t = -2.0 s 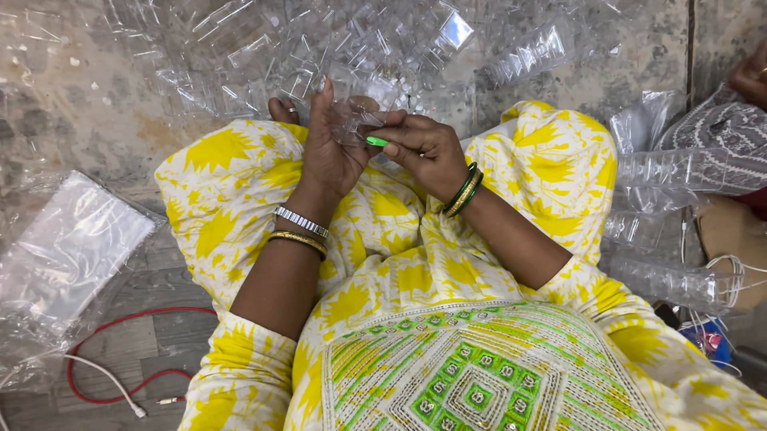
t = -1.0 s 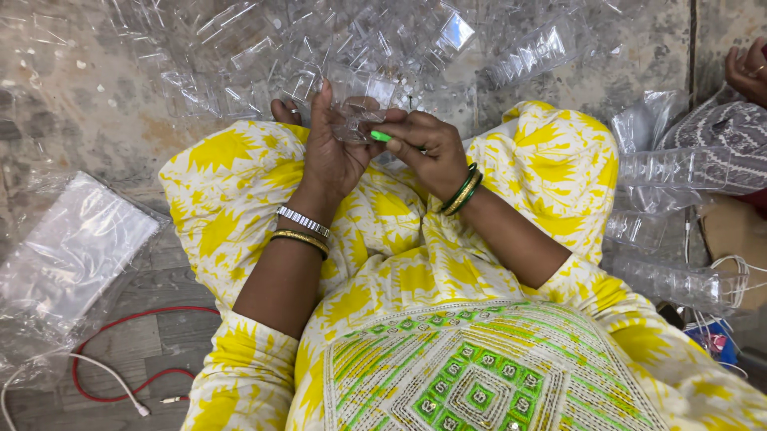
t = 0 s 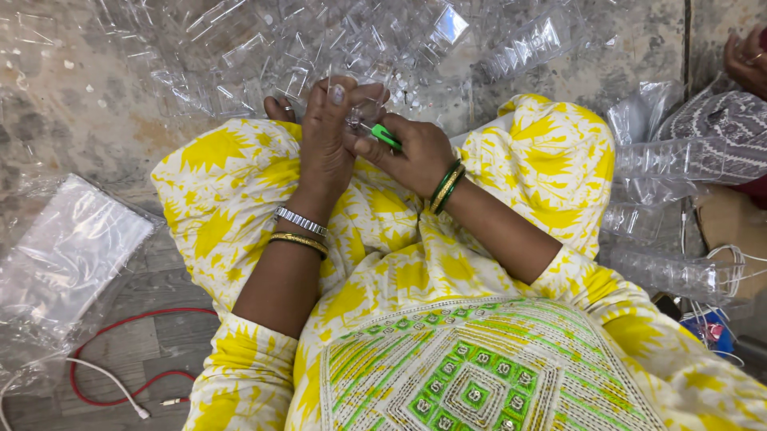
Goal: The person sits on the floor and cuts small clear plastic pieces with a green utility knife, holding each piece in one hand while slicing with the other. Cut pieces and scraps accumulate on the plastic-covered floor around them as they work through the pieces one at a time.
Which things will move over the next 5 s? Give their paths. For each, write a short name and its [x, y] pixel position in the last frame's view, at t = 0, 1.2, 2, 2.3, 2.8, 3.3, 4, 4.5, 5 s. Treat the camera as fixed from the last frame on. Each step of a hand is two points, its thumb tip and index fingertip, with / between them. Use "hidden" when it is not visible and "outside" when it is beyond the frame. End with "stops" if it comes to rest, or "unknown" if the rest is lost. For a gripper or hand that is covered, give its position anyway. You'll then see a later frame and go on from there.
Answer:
green utility knife: [385, 135] [390, 121] [447, 120] [504, 92] [579, 43] [355, 133] [391, 108] [416, 103] [420, 97]
small clear plastic box piece: [363, 116] [362, 97] [376, 111] [453, 72] [552, 37] hidden hidden hidden hidden
small clear plastic box piece: hidden hidden hidden hidden hidden [325, 125] [358, 109] [360, 112] [363, 115]
left hand: [337, 90]/[348, 83] [324, 95]/[347, 72] [381, 131]/[363, 90] [355, 107]/[348, 80] [309, 94]/[308, 85] [273, 100]/[278, 84] [295, 92]/[271, 97] [320, 96]/[318, 93] [340, 89]/[350, 99]
right hand: [360, 146]/[379, 137] [370, 119]/[379, 138] [411, 123]/[417, 103] [474, 91]/[475, 77] [569, 39]/[581, 23] [344, 141]/[338, 111] [387, 132]/[388, 107] [410, 130]/[422, 101] [387, 110]/[384, 83]

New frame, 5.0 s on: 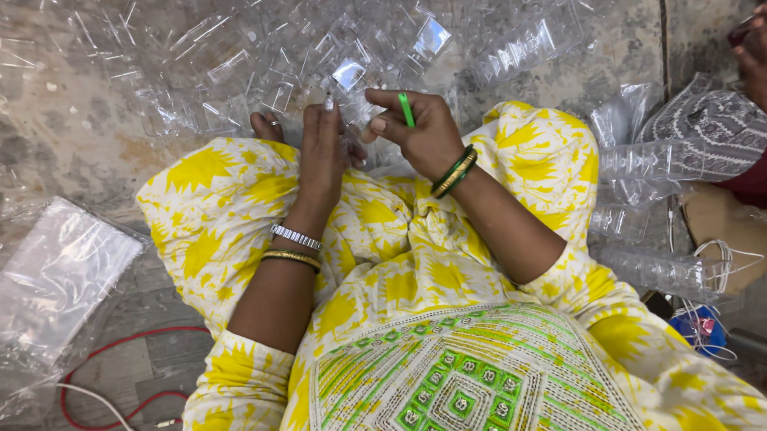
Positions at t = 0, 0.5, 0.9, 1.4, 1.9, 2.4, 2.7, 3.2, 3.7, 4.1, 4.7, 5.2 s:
green utility knife: [406, 110] [428, 103] [389, 124] [362, 136] [405, 133] [387, 130] [362, 148] [410, 117] [465, 124] [572, 51] [414, 122] [452, 101]
small clear plastic box piece: [351, 129] [336, 133] [350, 145] [327, 142] [338, 132] [323, 140] [319, 142] [332, 138] [393, 116] [543, 42] hidden hidden
long stack of clear plastic pieces: [518, 54] [518, 54] [518, 54] [518, 54] [518, 54] [518, 54] [518, 54] [518, 54] [518, 54] [518, 54] [518, 54] [575, 38]
left hand: [327, 105]/[338, 113] [296, 101]/[328, 119] [317, 106]/[349, 138] [264, 116]/[307, 131] [312, 112]/[320, 118] [306, 120]/[307, 108] [288, 115]/[308, 139] [310, 111]/[328, 128] [344, 119]/[336, 135] [326, 111]/[325, 114] stops
right hand: [374, 123]/[370, 98] [406, 98]/[402, 107] [390, 125]/[402, 132] [370, 136]/[372, 162] [370, 141]/[369, 136] [396, 118]/[385, 138] [370, 150]/[367, 163] [384, 116]/[377, 117] [442, 108]/[439, 103] [565, 42]/[577, 30] [420, 101]/[424, 82] [493, 82]/[499, 62]

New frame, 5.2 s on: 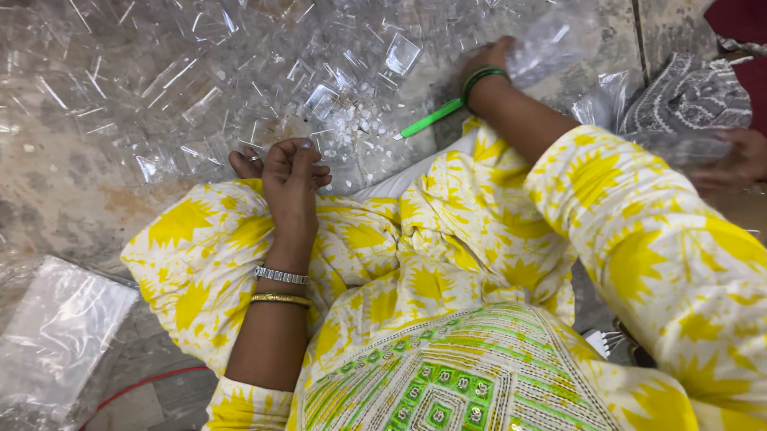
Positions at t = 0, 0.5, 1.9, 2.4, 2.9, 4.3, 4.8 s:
green utility knife: [431, 119] [431, 119] [358, 128] [366, 128] [378, 122] [352, 164] [380, 156]
long stack of clear plastic pieces: [545, 48] [651, 65] [614, 90] stops
small clear plastic box piece: hidden hidden [330, 152] [323, 128] [331, 122] [303, 172] [303, 159]
left hand: [306, 145]/[307, 146] [310, 138]/[309, 138] [285, 139]/[270, 131] [289, 139]/[269, 132] [312, 143]/[296, 131] [274, 155]/[270, 153] [275, 152]/[282, 157]
right hand: [471, 91]/[475, 70] [548, 84]/[553, 71] [334, 138]/[351, 136] [344, 135]/[346, 134] [354, 136]/[352, 125] [356, 162]/[365, 162] [349, 167]/[352, 168]

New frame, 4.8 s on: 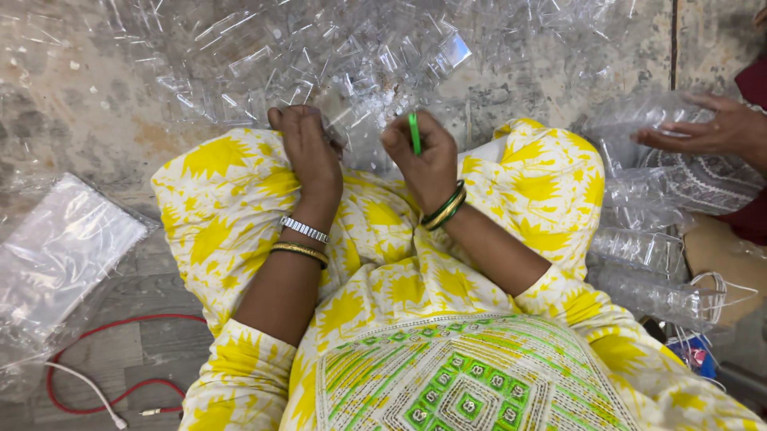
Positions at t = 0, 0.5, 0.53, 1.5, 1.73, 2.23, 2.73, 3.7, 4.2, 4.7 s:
green utility knife: [415, 132] [440, 98] [450, 91] [431, 71] [441, 69] [423, 99] [392, 123] hidden hidden [408, 37]
small clear plastic box piece: [336, 125] [390, 136] [406, 120] hidden hidden hidden hidden hidden hidden hidden
small clear plastic box piece: hidden hidden hidden hidden [418, 79] [359, 136] [354, 145] hidden hidden hidden
left hand: [311, 112]/[316, 119] [361, 116]/[359, 121] [360, 116]/[356, 116] [355, 114]/[352, 111] [355, 116]/[352, 114] [347, 103]/[347, 107] [340, 106]/[354, 128] [313, 92]/[345, 100] [309, 93]/[305, 99] [326, 96]/[325, 97]
right hand: [382, 137]/[383, 141] [421, 104]/[417, 110] [431, 97]/[427, 101] [436, 80]/[433, 61] [429, 89]/[441, 66] [388, 122]/[394, 115] [403, 123]/[405, 126] unknown

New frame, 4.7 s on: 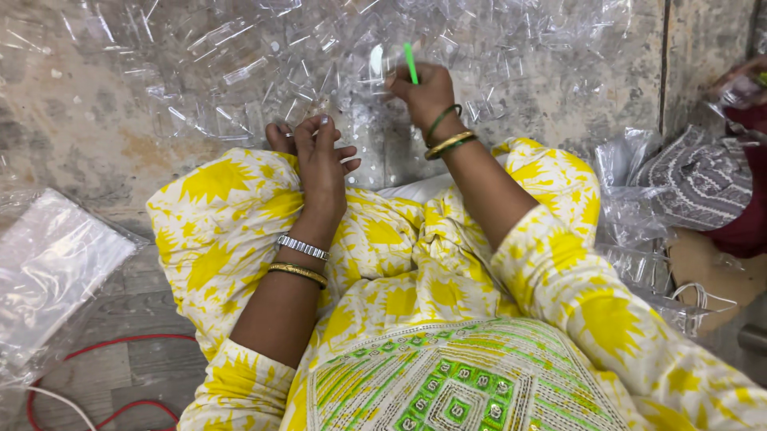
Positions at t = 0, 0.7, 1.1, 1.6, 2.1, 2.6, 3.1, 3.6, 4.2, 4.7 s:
green utility knife: [411, 65] [401, 146] [391, 164] [387, 158] [394, 145] [433, 150] [400, 147] [399, 177] [427, 173] [439, 151]
small clear plastic box piece: [374, 72] [351, 155] [343, 160] [348, 145] [361, 150] [363, 162] [349, 158] [351, 161] [382, 164] [375, 168]
left hand: [327, 121]/[325, 119] [331, 134]/[350, 148] [324, 133]/[341, 148] [314, 133]/[327, 135] [336, 140]/[340, 143] [329, 125]/[352, 143] [311, 130]/[339, 130] [307, 134]/[319, 139] [356, 150]/[353, 137] [350, 133]/[355, 147]
right hand: [382, 78]/[382, 68] [410, 142]/[401, 145] [398, 166]/[405, 175] [393, 161]/[392, 189] [399, 155]/[398, 158] [400, 159]/[401, 153] [409, 150]/[405, 171] [388, 187]/[383, 195] [408, 158]/[403, 160] [402, 166]/[412, 163]

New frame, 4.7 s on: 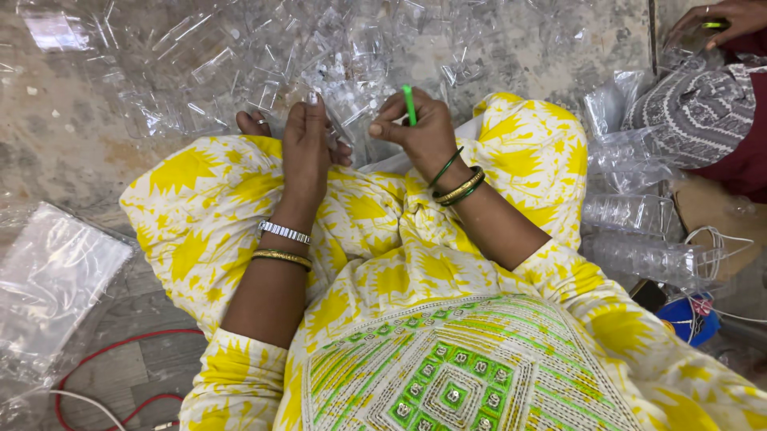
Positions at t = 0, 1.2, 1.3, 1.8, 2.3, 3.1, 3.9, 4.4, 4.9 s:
green utility knife: [410, 105] [416, 96] [452, 58] [471, 40] [441, 35] [374, 85] [396, 74] [397, 93] [406, 89]
small clear plastic box piece: [348, 132] [366, 108] [416, 65] [458, 66] hidden hidden hidden hidden hidden
small clear plastic box piece: hidden hidden hidden hidden hidden hidden [379, 91] [357, 115] [367, 116]
left hand: [316, 98]/[325, 113] [343, 112]/[325, 101] [323, 104]/[308, 87] [306, 99]/[302, 94] [317, 102]/[305, 97] [321, 104]/[310, 101] [328, 109]/[318, 107] [361, 129]/[338, 110] [349, 119]/[332, 107]
right hand: [374, 126]/[385, 121] [389, 103]/[392, 87] [426, 68]/[428, 52] [475, 52]/[479, 49] [433, 48]/[445, 13] [370, 93]/[370, 58] [379, 80]/[387, 65] [370, 95]/[375, 99] [383, 83]/[385, 101]

